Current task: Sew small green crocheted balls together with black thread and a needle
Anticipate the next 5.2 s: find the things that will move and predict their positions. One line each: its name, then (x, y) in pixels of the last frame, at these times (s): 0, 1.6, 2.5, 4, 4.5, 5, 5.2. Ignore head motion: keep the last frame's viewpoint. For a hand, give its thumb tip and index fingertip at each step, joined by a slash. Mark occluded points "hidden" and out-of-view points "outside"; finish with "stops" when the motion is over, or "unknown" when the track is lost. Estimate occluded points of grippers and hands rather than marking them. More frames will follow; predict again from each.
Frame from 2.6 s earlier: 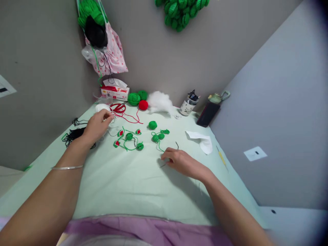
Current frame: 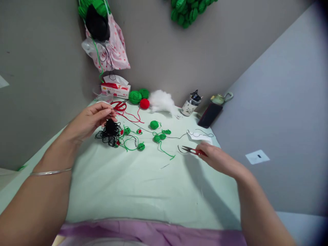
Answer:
tangled black yarn bundle: (110, 132) (99, 145) (106, 142) (94, 129) stops
length of black thread: (169, 137) (169, 137) (173, 137) (169, 133) (178, 145) (186, 140) (186, 139)
orange thread snips: (194, 151) (200, 118) (129, 141) (144, 172) stops
sewing needle: (165, 166) (165, 166) (165, 166) (165, 166) (164, 159) (163, 151) (166, 149)
left hand: (113, 111)/(113, 112) (125, 128)/(125, 133) (119, 131)/(125, 117) (152, 140)/(152, 151) (148, 132)/(150, 139) (155, 143)/(157, 151) (156, 146)/(157, 154)
right hand: (200, 153)/(198, 156) (191, 120)/(195, 118) (124, 130)/(123, 145) (169, 135)/(166, 135) (166, 167)/(162, 172) (166, 150)/(166, 149) (169, 146)/(167, 145)

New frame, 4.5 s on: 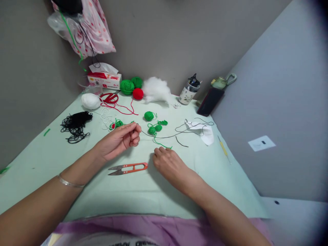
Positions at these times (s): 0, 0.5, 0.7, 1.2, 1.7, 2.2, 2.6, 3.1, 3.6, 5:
length of black thread: (172, 136) (181, 130) stops
sewing needle: (158, 152) (156, 143) (158, 141) (153, 141) (156, 142) (157, 142) (155, 142) (151, 144) stops
left hand: (137, 124)/(140, 131) (146, 136)/(148, 144) (148, 138)/(150, 147) (147, 137)/(151, 147) (151, 140)/(155, 148) (151, 142)/(155, 147) (146, 146)/(156, 138) (147, 147)/(157, 134) stops
right hand: (161, 160)/(158, 165) (159, 143)/(159, 142) (161, 138)/(160, 136) (155, 138)/(157, 144) (162, 134)/(162, 138) (161, 136)/(161, 137) (157, 138)/(158, 140) (154, 144)/(150, 147) stops

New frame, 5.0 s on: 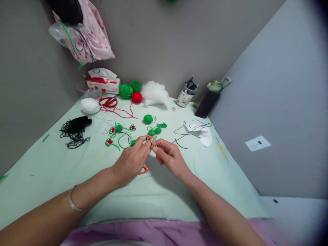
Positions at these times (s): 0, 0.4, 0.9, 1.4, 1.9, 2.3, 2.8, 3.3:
length of black thread: (179, 131) (179, 130) (179, 131) (180, 131) (179, 133) (179, 133) (149, 138) (168, 138)
sewing needle: (152, 147) (153, 146) (153, 147) (153, 147) (150, 147) (151, 146) (160, 139) hidden
left hand: (148, 150)/(156, 138) (145, 150)/(158, 137) (145, 150)/(158, 140) (144, 150)/(157, 145) (151, 144)/(148, 146) (149, 144)/(146, 149) (96, 108)/(101, 106) (152, 153)/(152, 161)
right hand: (153, 146)/(152, 151) (154, 146)/(154, 150) (153, 146)/(153, 151) (153, 147)/(155, 152) (153, 150)/(151, 154) (155, 150)/(151, 151) (163, 141)/(160, 143) (191, 129)/(192, 133)

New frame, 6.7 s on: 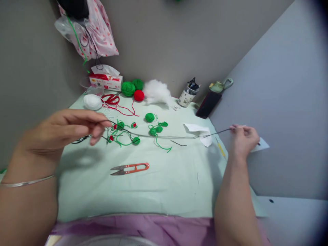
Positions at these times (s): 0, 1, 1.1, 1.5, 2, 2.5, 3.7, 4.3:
length of black thread: (172, 137) (182, 138) (187, 136) (190, 138) (188, 141) (186, 143) (183, 142) (166, 147)
sewing needle: hidden hidden hidden hidden (155, 147) (152, 145) (154, 145) (162, 139)
left hand: (96, 129)/(107, 123) (144, 142)/(143, 147) (141, 139)/(142, 144) (141, 139)/(143, 145) (151, 148)/(148, 152) (147, 136)/(147, 139) (149, 140)/(142, 140) (150, 139)/(145, 147)

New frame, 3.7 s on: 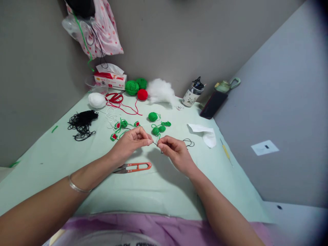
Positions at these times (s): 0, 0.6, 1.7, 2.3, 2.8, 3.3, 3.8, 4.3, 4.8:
length of black thread: (187, 143) (169, 147) (187, 143) (153, 140) (163, 145) (161, 140) (150, 139) (154, 143) (155, 146)
sewing needle: (157, 145) (166, 139) (157, 146) (160, 144) (226, 121) (274, 130) (241, 128) (205, 126) (164, 123)
small green crocheted ball: (155, 131) (155, 131) (155, 131) (155, 131) (155, 131) (155, 131) (155, 131) (154, 134) (146, 128)
left hand: (152, 140)/(145, 139) (153, 139)/(148, 147) (155, 145)/(150, 145) (148, 133)/(148, 129) (99, 99)/(99, 92) (67, 72)/(87, 80) (139, 133)/(141, 129) (149, 130)/(152, 142) (145, 130)/(144, 130)
right hand: (158, 144)/(159, 148) (167, 137)/(167, 141) (158, 145)/(157, 149) (162, 143)/(161, 148) (227, 120)/(226, 118) (266, 132)/(266, 132) (165, 129)/(161, 127) (158, 138)/(154, 130) (170, 132)/(163, 123)

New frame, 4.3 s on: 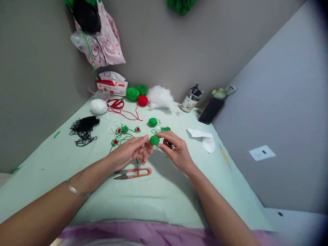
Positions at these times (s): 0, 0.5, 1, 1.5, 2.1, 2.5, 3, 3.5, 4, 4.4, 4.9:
length of black thread: (154, 149) (155, 152) (152, 153) (152, 153) (150, 152) (146, 147) (145, 146) (148, 148) (146, 146) (151, 153) (151, 153)
sewing needle: (203, 132) (164, 129) (154, 144) (154, 145) (155, 144) (157, 143) (156, 143) (156, 144) (158, 143) (158, 144) (154, 144)
small green crocheted ball: (154, 140) (146, 134) (147, 136) (147, 137) (152, 139) (154, 138) (153, 137) (151, 139) (153, 138) (152, 139) (149, 139)
left hand: (149, 136)/(152, 148) (145, 136)/(144, 136) (147, 138)/(144, 137) (149, 140)/(146, 135) (148, 135)/(146, 136) (135, 127)/(133, 131) (125, 117)/(122, 103) (148, 137)/(149, 141) (131, 121)/(123, 135) (152, 139)/(154, 142) (152, 142)/(153, 134)
right hand: (158, 144)/(154, 136) (170, 138)/(163, 129) (160, 148)/(154, 147) (161, 149)/(157, 151) (158, 146)/(156, 150) (160, 144)/(159, 147) (158, 144)/(157, 147) (159, 145)/(157, 148) (160, 144)/(158, 148) (160, 144)/(158, 146) (156, 147)/(153, 145)

